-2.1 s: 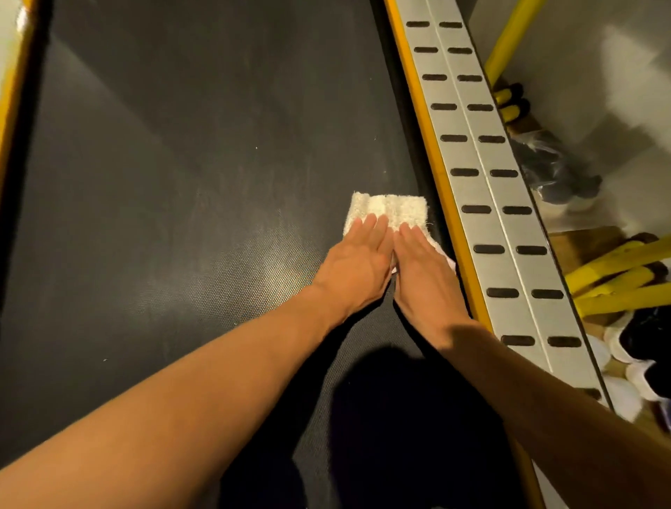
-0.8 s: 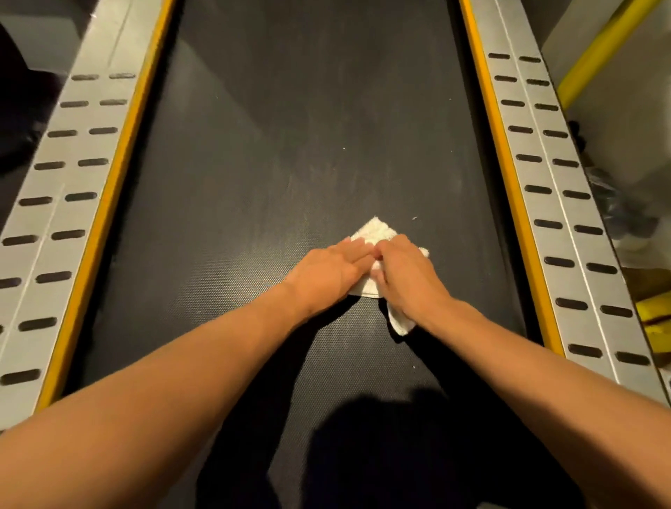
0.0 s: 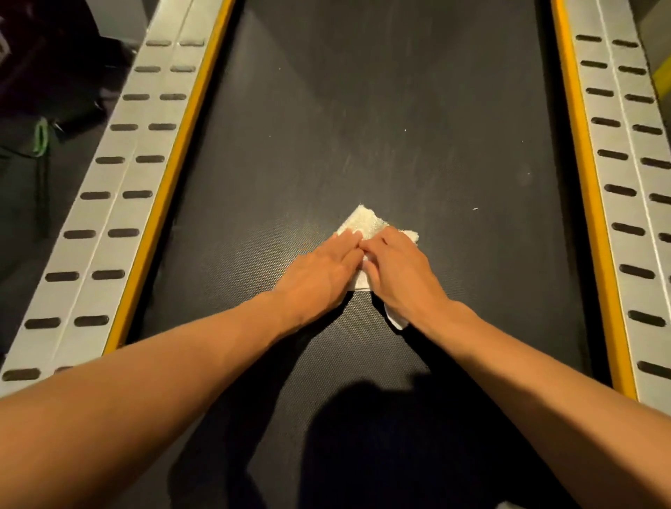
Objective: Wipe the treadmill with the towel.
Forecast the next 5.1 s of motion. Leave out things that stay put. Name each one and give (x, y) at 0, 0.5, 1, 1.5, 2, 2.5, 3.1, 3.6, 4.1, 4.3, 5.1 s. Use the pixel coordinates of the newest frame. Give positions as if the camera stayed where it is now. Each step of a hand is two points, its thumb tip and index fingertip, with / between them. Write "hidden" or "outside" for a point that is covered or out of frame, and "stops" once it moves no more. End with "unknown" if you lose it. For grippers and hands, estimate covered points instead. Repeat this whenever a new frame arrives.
white towel: (374, 252) (335, 252) (304, 250) (275, 254) (267, 264) (257, 259) (229, 258) (221, 268) (203, 272) (206, 264) (216, 292)
left hand: (357, 267)/(361, 254) (319, 268)/(325, 252) (291, 267)/(294, 249) (265, 273)/(270, 256) (258, 284)/(263, 269) (247, 281)/(247, 268) (199, 279)/(203, 268) (209, 295)/(208, 268) (192, 291)/(191, 277) (188, 287)/(190, 271) (212, 309)/(210, 294)
right hand: (364, 254)/(361, 245) (326, 252)/(327, 250) (304, 256)/(287, 248) (278, 264)/(269, 267) (275, 285)/(260, 292) (270, 276)/(252, 286) (216, 272)/(215, 284) (206, 279)/(204, 292) (190, 284)/(191, 295) (196, 274)/(185, 283) (208, 308)/(205, 328)

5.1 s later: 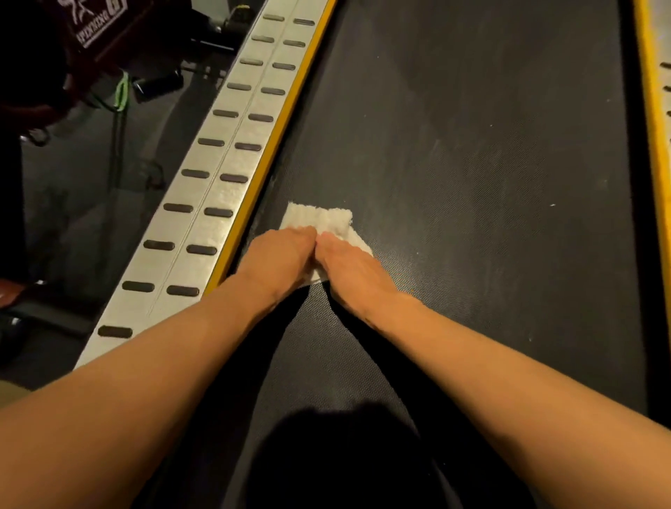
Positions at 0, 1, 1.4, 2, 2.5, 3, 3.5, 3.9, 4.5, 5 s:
white towel: (320, 239) (383, 241) (405, 240) (446, 275) (473, 271) (500, 272) (535, 291) (550, 305) (574, 331) (593, 326)
left hand: (310, 256)/(308, 243) (368, 259)/(372, 235) (392, 256)/(390, 232) (425, 294)/(435, 256) (450, 286)/(459, 250) (481, 287)/(489, 247) (509, 308)/(521, 266) (524, 326)/(535, 279) (541, 344)/(563, 304) (559, 336)/(583, 302)
right hand: (316, 250)/(310, 268) (391, 258)/(371, 238) (410, 251)/(382, 237) (446, 311)/(433, 268) (480, 293)/(463, 256) (491, 298)/(479, 255) (531, 320)/(520, 273) (540, 332)/(535, 287) (563, 366)/(561, 321) (590, 359)/(588, 314)

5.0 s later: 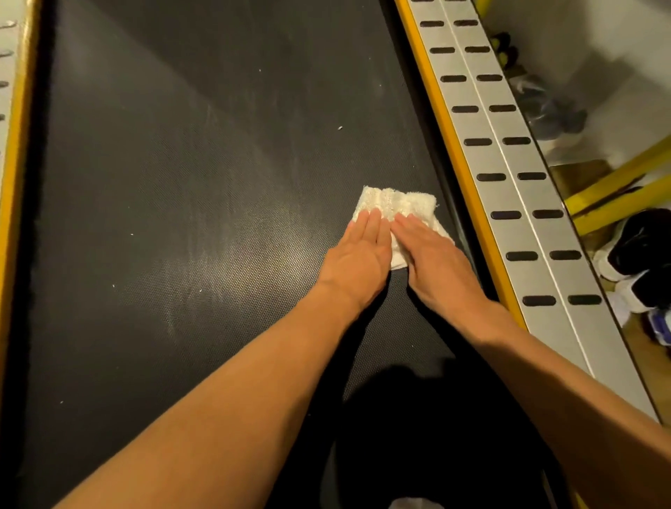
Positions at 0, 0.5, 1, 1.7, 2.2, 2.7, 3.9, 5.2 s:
white towel: (399, 225) (415, 222) (372, 255) (261, 273) (196, 307) (142, 336) (123, 399) (251, 324)
left hand: (374, 247)/(382, 207) (387, 246)/(396, 201) (343, 276)/(356, 249) (238, 294)/(237, 271) (174, 338)/(170, 305) (120, 376)/(116, 346) (115, 446)/(103, 396) (222, 361)/(229, 315)
right hand: (414, 253)/(396, 215) (422, 255)/(406, 213) (373, 287)/(357, 241) (267, 298)/(236, 261) (198, 331)/(164, 306) (146, 360)/(125, 349) (130, 427)/(86, 407) (269, 347)/(232, 312)

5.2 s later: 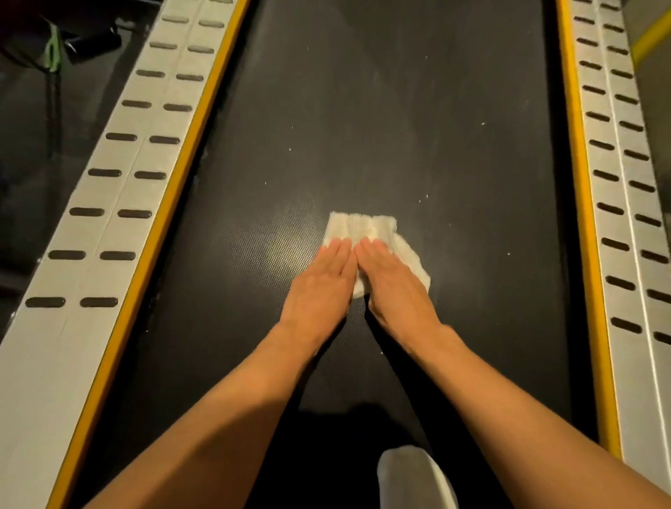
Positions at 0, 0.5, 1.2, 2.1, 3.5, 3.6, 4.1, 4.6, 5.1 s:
white towel: (372, 253) (412, 260) (433, 284) (359, 263) (275, 181) (276, 231) (356, 282) (400, 275) (445, 267)
left hand: (340, 273)/(358, 238) (379, 289)/(387, 259) (388, 274)/(401, 254) (335, 209)/(342, 204) (212, 189)/(217, 174) (200, 187)/(210, 174) (310, 254)/(323, 229) (333, 271)/(328, 243) (334, 274)/(328, 245)
right hand: (378, 278)/(358, 239) (411, 288)/(401, 251) (437, 297)/(435, 271) (358, 262)/(343, 251) (270, 191)/(256, 189) (270, 247)/(256, 241) (350, 301)/(322, 282) (394, 287)/(382, 275) (440, 277)/(423, 267)

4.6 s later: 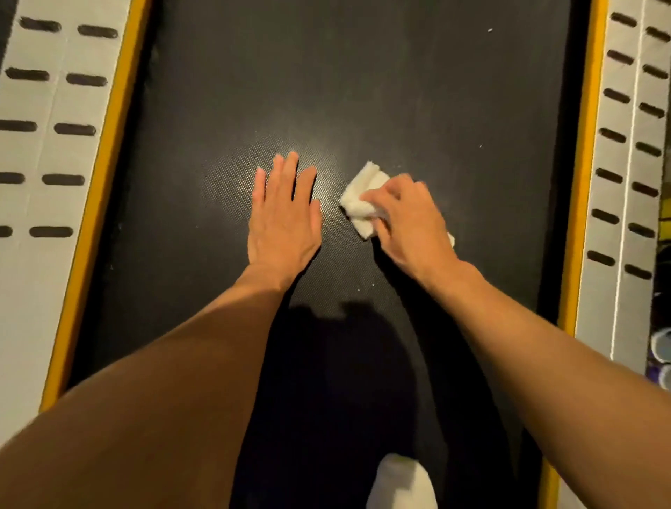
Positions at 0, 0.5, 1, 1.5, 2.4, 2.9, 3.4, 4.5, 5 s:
white towel: (383, 205) (430, 197) (430, 263) (451, 268) (517, 266) (518, 273) (446, 313) (252, 331) (223, 357)
left hand: (311, 200)/(305, 169) (312, 204)/(306, 171) (316, 207)/(310, 172) (321, 201)/(314, 165) (356, 267)/(353, 237) (356, 272)/(356, 239) (309, 327)/(317, 297) (200, 408)/(190, 409) (128, 421)/(134, 401)
right hand: (375, 218)/(364, 205) (424, 207)/(407, 197) (417, 274)/(409, 254) (447, 276)/(440, 267) (523, 268)/(520, 246) (515, 280)/(511, 262) (445, 307)/(446, 284) (248, 339)/(239, 317) (233, 370)/(210, 348)

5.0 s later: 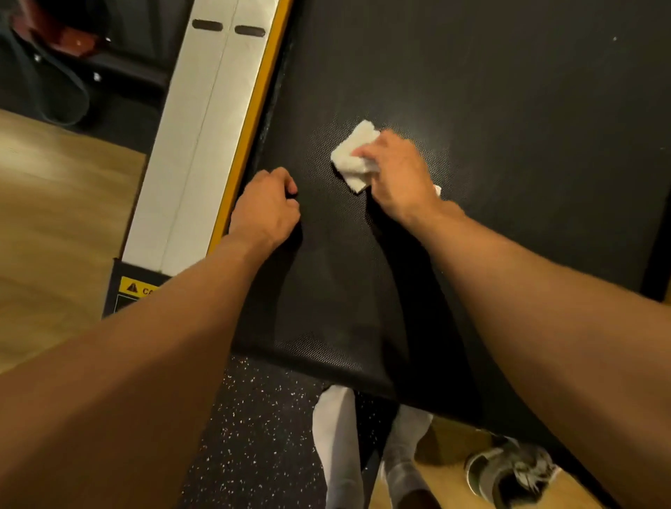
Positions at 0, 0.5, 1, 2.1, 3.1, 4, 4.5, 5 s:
white towel: (367, 160) (335, 178) (325, 189) (387, 191) (490, 229) (544, 268) (579, 293) (607, 300)
left hand: (289, 197)/(292, 185) (262, 192)/(263, 157) (252, 208)/(255, 165) (326, 216)/(326, 184) (405, 315)/(387, 222) stops
right hand: (375, 170)/(355, 153) (332, 189)/(317, 177) (320, 214)/(296, 194) (384, 215)/(374, 203) (483, 252)/(467, 217) (542, 303)/(523, 252) (549, 314)/(560, 275) (604, 336)/(608, 290)

